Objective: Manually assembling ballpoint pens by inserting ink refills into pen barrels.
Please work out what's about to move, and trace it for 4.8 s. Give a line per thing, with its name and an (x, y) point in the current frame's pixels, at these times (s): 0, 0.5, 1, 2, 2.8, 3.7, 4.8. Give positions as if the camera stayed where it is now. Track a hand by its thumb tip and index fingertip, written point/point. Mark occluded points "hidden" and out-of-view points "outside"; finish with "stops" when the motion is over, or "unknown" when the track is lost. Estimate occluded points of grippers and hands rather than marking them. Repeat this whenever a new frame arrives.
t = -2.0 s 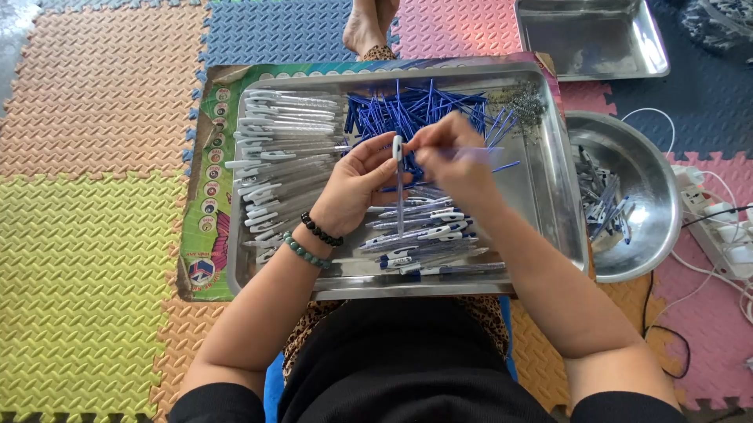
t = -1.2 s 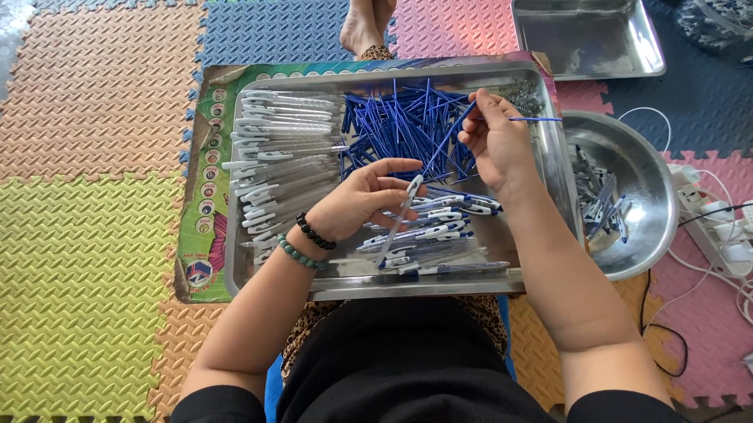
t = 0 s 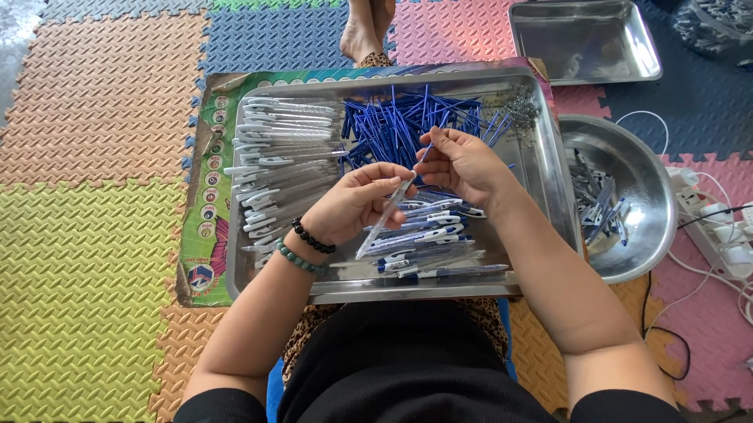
blue ink refill: (431, 145) (544, 84) (538, 83) (481, 116) (437, 160) (447, 164) (444, 169)
clear pen barrel with white clip: (385, 217) (322, 207) (301, 244) (265, 244) stops
clear pen barrel with white clip: hidden hidden hidden (399, 193) (392, 174) stops
left hand: (394, 181)/(406, 172) (318, 184)/(298, 136) (314, 240)/(320, 238) (408, 180)/(414, 164) (393, 177)/(382, 134) stops
right hand: (438, 128)/(427, 140) (530, 93)/(528, 97) (528, 90)/(528, 95) (448, 128)/(455, 120) (394, 165)/(409, 161) (406, 156)/(419, 159) (401, 154)/(414, 161)

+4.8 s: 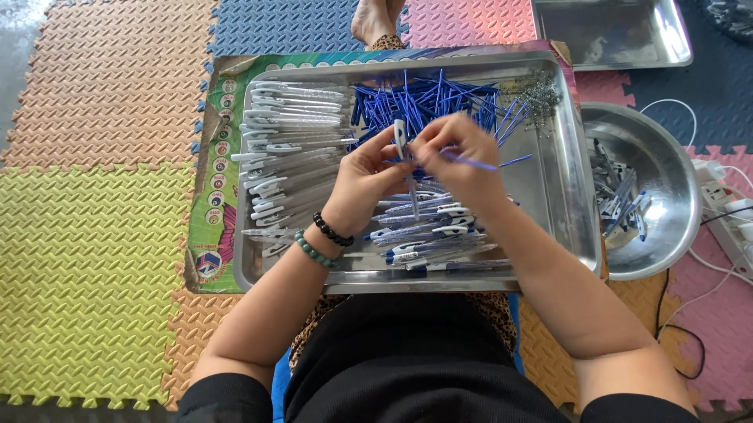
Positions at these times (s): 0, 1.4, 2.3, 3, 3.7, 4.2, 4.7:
blue ink refill: (461, 160) (498, 124) (427, 139) (433, 138) (586, 73) (564, 69) (560, 75)
clear pen barrel with white clip: (407, 168) (416, 192) (382, 185) (377, 167) (385, 155) (296, 231) (302, 236)
left hand: (411, 166)/(398, 124) (413, 182)/(422, 142) (397, 157)/(409, 149) (388, 148)/(403, 146) (385, 157)/(396, 130) (280, 230)/(279, 223) (286, 232)/(281, 227)
right hand: (417, 144)/(430, 151) (450, 114)/(455, 91) (443, 124)/(432, 132) (438, 130)/(431, 136) (572, 78)/(571, 87) (552, 78)/(552, 83) (548, 82)/(547, 86)

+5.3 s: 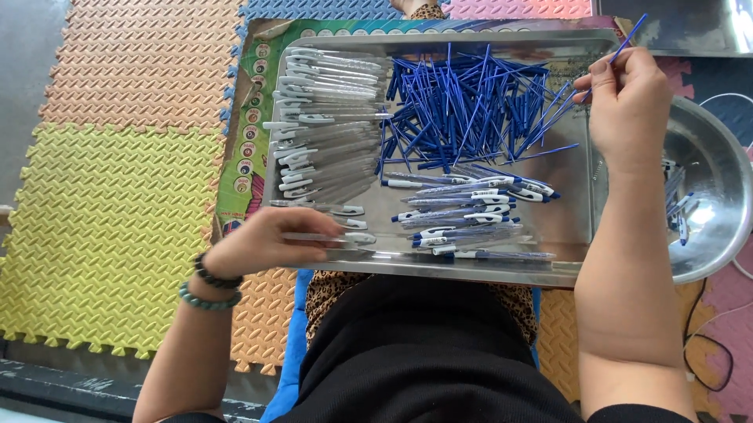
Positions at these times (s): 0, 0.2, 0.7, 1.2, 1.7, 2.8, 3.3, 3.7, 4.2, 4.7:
blue ink refill: (616, 55) (614, 56) (552, 74) (552, 106) hidden (533, 108) (527, 107) (521, 105) (529, 79) (496, 125)
clear pen barrel with white clip: (328, 237) (335, 239) (344, 235) (344, 235) (344, 235) (344, 235) (344, 235) (344, 235) hidden hidden
clear pen barrel with white clip: hidden hidden hidden (466, 185) (462, 182) (461, 149) (459, 156) (453, 159) (441, 163) (442, 151)
left hand: (321, 261)/(335, 234) (292, 246)/(299, 230) (331, 241)/(333, 218) (333, 229)/(339, 190) (325, 186)/(336, 149) (391, 119)/(383, 118) (395, 125)/(389, 126) (456, 141)/(463, 131) (454, 154)/(449, 120) (450, 155)/(439, 107)
right hand: (598, 62)/(597, 69) (599, 63)/(598, 70) (547, 91)/(541, 85) (519, 153)/(517, 148) (504, 180)/(504, 174) (496, 135)/(492, 122) (489, 136)/(491, 125) (485, 130)/(483, 120) (526, 77)/(486, 102) (450, 143)/(461, 135)

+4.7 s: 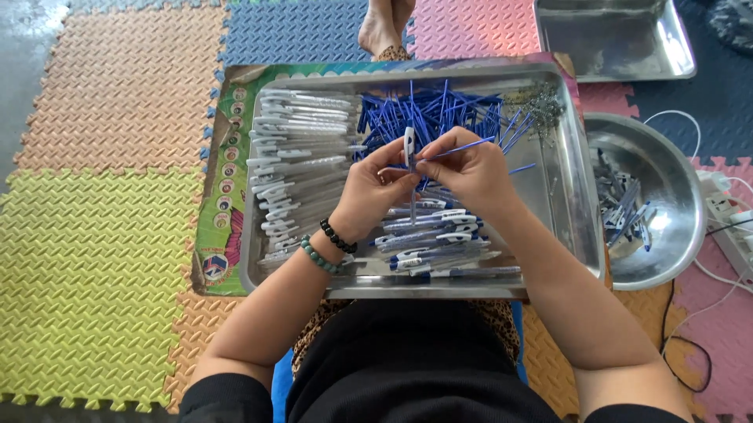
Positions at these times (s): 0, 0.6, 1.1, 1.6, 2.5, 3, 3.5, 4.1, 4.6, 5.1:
blue ink refill: (456, 149) (458, 166) (448, 185) (476, 145) hidden hidden (431, 148) (440, 142) (580, 81) (566, 80)
clear pen barrel with white clip: (412, 175) (411, 175) (412, 174) (425, 198) (417, 199) (394, 181) (387, 183) (380, 178) (353, 181) (314, 237)
left hand: (419, 179)/(406, 136) (418, 178)/(405, 136) (418, 176)/(403, 138) (431, 201)/(428, 160) (419, 189)/(426, 152) (398, 163)/(410, 155) (393, 162)/(403, 156) (388, 161)/(400, 158) (352, 190)/(357, 151) (311, 237)/(318, 232)
right hand: (417, 168)/(427, 160) (414, 166)/(429, 164) (412, 168)/(420, 171) (432, 139)/(435, 150) (445, 129)/(484, 76) (436, 137)/(412, 148) (441, 139)/(421, 139) (447, 132)/(437, 140) (562, 83)/(562, 85) (552, 90)/(547, 94)

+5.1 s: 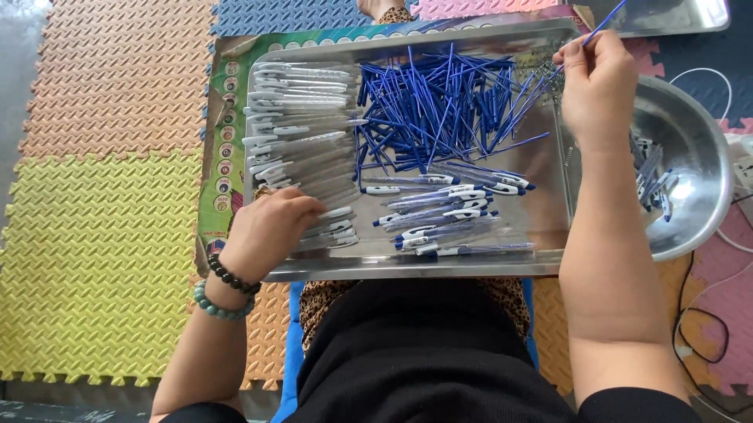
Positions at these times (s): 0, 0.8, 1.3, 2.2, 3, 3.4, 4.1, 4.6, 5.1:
blue ink refill: (591, 35) (565, 39) (562, 38) (461, 131) (470, 143) (468, 143) (454, 159) (481, 102) (535, 67)
clear pen barrel with white clip: hidden hidden hidden (412, 142) (416, 140) (417, 140) (417, 139) (430, 160) (425, 175)
left hand: (312, 217)/(320, 212) (502, 176)/(501, 180) (498, 184)/(508, 179) (419, 137)/(411, 91) (425, 136)/(411, 86) (427, 137)/(412, 88) (423, 136)/(408, 87) (438, 158)/(437, 111) (433, 179)/(447, 141)
right hand: (573, 47)/(568, 52) (538, 50)/(540, 57) (537, 48)/(539, 60) (423, 131)/(441, 125) (427, 136)/(442, 133) (425, 136)/(442, 135) (420, 133)/(430, 142) (450, 88)/(456, 109) (524, 54)/(512, 57)

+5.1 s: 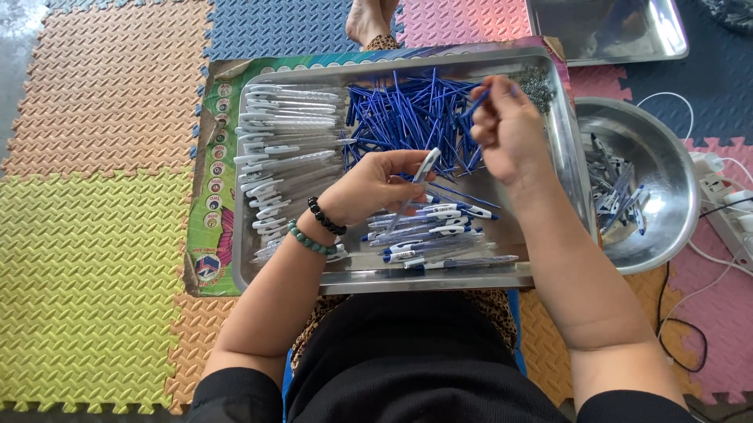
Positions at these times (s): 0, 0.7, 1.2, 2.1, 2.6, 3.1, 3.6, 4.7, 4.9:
blue ink refill: (511, 90) (458, 115) (428, 129) (490, 91) (585, 72) (572, 65) (570, 67) (483, 106) (456, 124)
clear pen barrel with white clip: (413, 189) (382, 162) (371, 154) (372, 156) (389, 154) (307, 215) hidden hidden hidden
left hand: (421, 193)/(433, 158) (393, 138)/(406, 133) (384, 137)/(395, 133) (379, 131)/(391, 118) (397, 131)/(409, 122) (308, 218)/(313, 209) (338, 254)/(323, 206) (397, 112)/(400, 101) (391, 124)/(398, 113)
right hand: (501, 79)/(490, 82) (436, 116)/(415, 117) (448, 112)/(436, 108) (494, 82)/(484, 83) (574, 67)/(575, 72) (558, 60)/(558, 70) (552, 65)/(551, 72) (449, 111)/(457, 110) (420, 136)/(429, 129)

